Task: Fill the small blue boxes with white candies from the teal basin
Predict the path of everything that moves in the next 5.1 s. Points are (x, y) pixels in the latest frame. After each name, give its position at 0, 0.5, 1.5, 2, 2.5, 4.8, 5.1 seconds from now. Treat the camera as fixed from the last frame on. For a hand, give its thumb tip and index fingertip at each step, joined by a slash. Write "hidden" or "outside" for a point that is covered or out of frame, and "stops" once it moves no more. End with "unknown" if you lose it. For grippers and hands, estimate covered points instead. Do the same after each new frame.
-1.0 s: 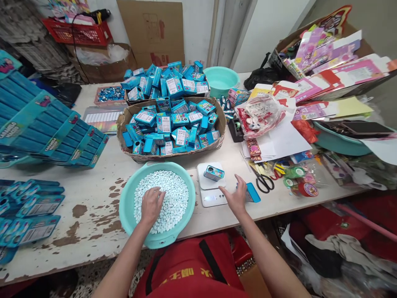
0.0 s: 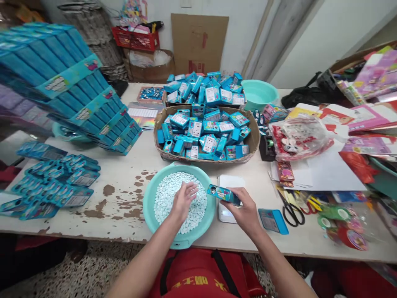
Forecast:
small blue candy box: (222, 195) (208, 195) (238, 187) (238, 187) (238, 187) (120, 181) (125, 183)
left hand: (184, 181)/(194, 183) (190, 185)/(191, 180) (182, 206)/(183, 201) (175, 213)/(178, 207) (174, 213)/(177, 208) (125, 182)/(117, 183) (126, 183)/(114, 179)
right hand: (223, 200)/(226, 191) (207, 200)/(210, 191) (243, 213)/(248, 207) (247, 238)/(250, 239) (243, 238)/(247, 235) (271, 221)/(292, 220) (279, 215)/(287, 214)

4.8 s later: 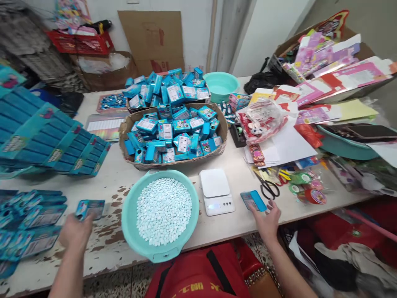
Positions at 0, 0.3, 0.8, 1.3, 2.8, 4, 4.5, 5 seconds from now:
small blue candy box: (253, 200) (258, 199) (230, 209) (213, 216) (165, 211) (179, 206) (186, 207) (173, 217)
left hand: (96, 209)/(86, 212) (96, 210)/(80, 210) (184, 213)/(179, 203) (171, 212)/(172, 214) (134, 195)/(143, 201) (157, 208)/(154, 204) (167, 202)/(165, 211) (146, 199)/(150, 203)
right hand: (250, 204)/(267, 197) (255, 196)/(262, 193) (233, 213)/(229, 202) (211, 218)/(209, 208) (156, 219)/(159, 208) (173, 213)/(176, 201) (180, 213)/(183, 203) (166, 222)/(169, 211)

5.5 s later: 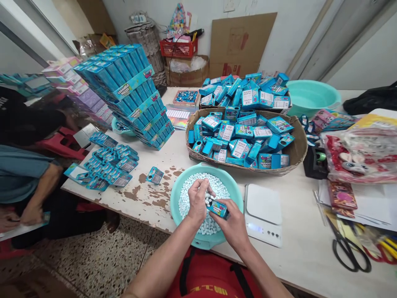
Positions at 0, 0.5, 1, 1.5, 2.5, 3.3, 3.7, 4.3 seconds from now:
small blue candy box: (217, 209) (216, 204) (218, 202) (217, 207) (272, 200) stops
small blue candy box: hidden hidden hidden hidden (215, 147) (230, 244) (227, 241) (218, 210)
left hand: (206, 178)/(208, 187) (210, 176)/(210, 184) (212, 171)/(210, 179) (226, 183)/(220, 189) (213, 148)/(207, 143) (224, 195)/(224, 189) (218, 214)/(217, 215) (210, 183)/(208, 186)
right hand: (211, 208)/(215, 200) (213, 207)/(216, 198) (215, 205)/(219, 195) (212, 210)/(216, 200) (277, 205)/(293, 198) (226, 252)/(232, 238) (223, 243)/(228, 231) (214, 211)/(218, 204)

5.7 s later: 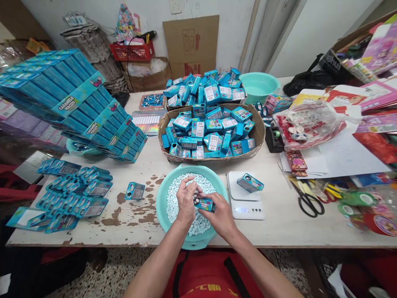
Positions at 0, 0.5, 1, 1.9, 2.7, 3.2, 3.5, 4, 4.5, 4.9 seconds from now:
small blue candy box: (204, 203) (203, 202) (212, 201) (201, 206) (200, 202) (203, 201) (202, 203) (202, 203) (276, 216) (290, 212)
left hand: (194, 180)/(193, 177) (185, 183)/(186, 178) (206, 209)/(200, 204) (186, 181)/(187, 187) (185, 177)/(187, 188) (186, 175)/(186, 184) (186, 177)/(188, 186) (193, 177)/(194, 189) (199, 191)/(195, 194) (203, 189)/(197, 199)
right hand: (202, 207)/(202, 197) (202, 206)/(204, 196) (209, 203)/(211, 195) (200, 209)/(200, 200) (199, 208)/(199, 197) (201, 207)/(204, 196) (200, 208)/(202, 198) (202, 208)/(203, 197) (282, 219)/(286, 214) (290, 209)/(307, 209)

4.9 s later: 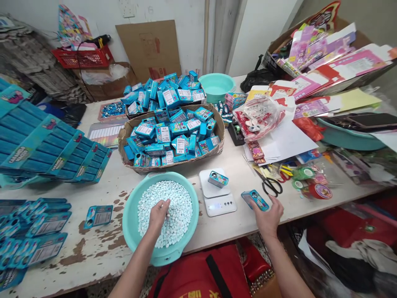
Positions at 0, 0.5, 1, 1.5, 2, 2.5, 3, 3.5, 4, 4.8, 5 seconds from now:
small blue candy box: (218, 179) (207, 183) (173, 207) (211, 187) (219, 181) (219, 181) (219, 181) (222, 179) (197, 207) (191, 207) (193, 207)
left hand: (171, 199)/(167, 211) (149, 187)/(154, 201) (142, 189)/(152, 199) (166, 202)/(168, 202) (170, 202)/(170, 199) (174, 193)/(174, 191) (195, 182)/(196, 179) (222, 184)/(224, 176) (168, 187)/(185, 188) (168, 190)/(175, 193) (166, 192)/(172, 194)
right hand: (253, 199)/(266, 195) (204, 188)/(208, 178) (170, 212)/(169, 202) (211, 190)/(215, 182) (232, 187)/(236, 179) (264, 203)/(267, 199) (269, 209)/(272, 205) (258, 203)/(265, 195) (200, 213)/(201, 201) (192, 213)/(193, 203) (192, 214)/(195, 202)

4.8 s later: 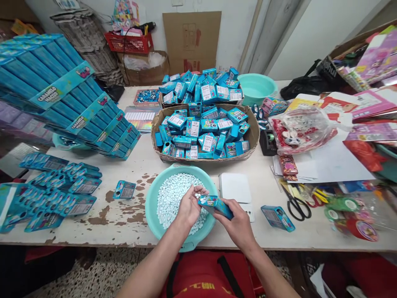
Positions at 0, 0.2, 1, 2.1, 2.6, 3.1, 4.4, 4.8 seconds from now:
small blue candy box: (214, 205) (216, 206) (245, 186) (255, 184) (179, 171) (124, 205) (129, 207) (129, 207)
small blue candy box: (278, 218) (278, 218) (278, 218) (293, 231) (250, 197) (241, 187) (242, 188) (204, 207)
left hand: (194, 183)/(201, 187) (191, 184)/(197, 188) (202, 189)/(198, 189) (242, 186)/(244, 172) (178, 179)/(168, 168) (129, 203)/(114, 200) (185, 181)/(185, 193) (187, 178)/(191, 192)
right hand: (216, 211)/(218, 201) (216, 212)/(220, 201) (239, 191)/(246, 184) (290, 231)/(296, 232) (249, 199)/(256, 195) (250, 198)/(260, 190) (238, 190)/(243, 183) (200, 210)/(203, 200)

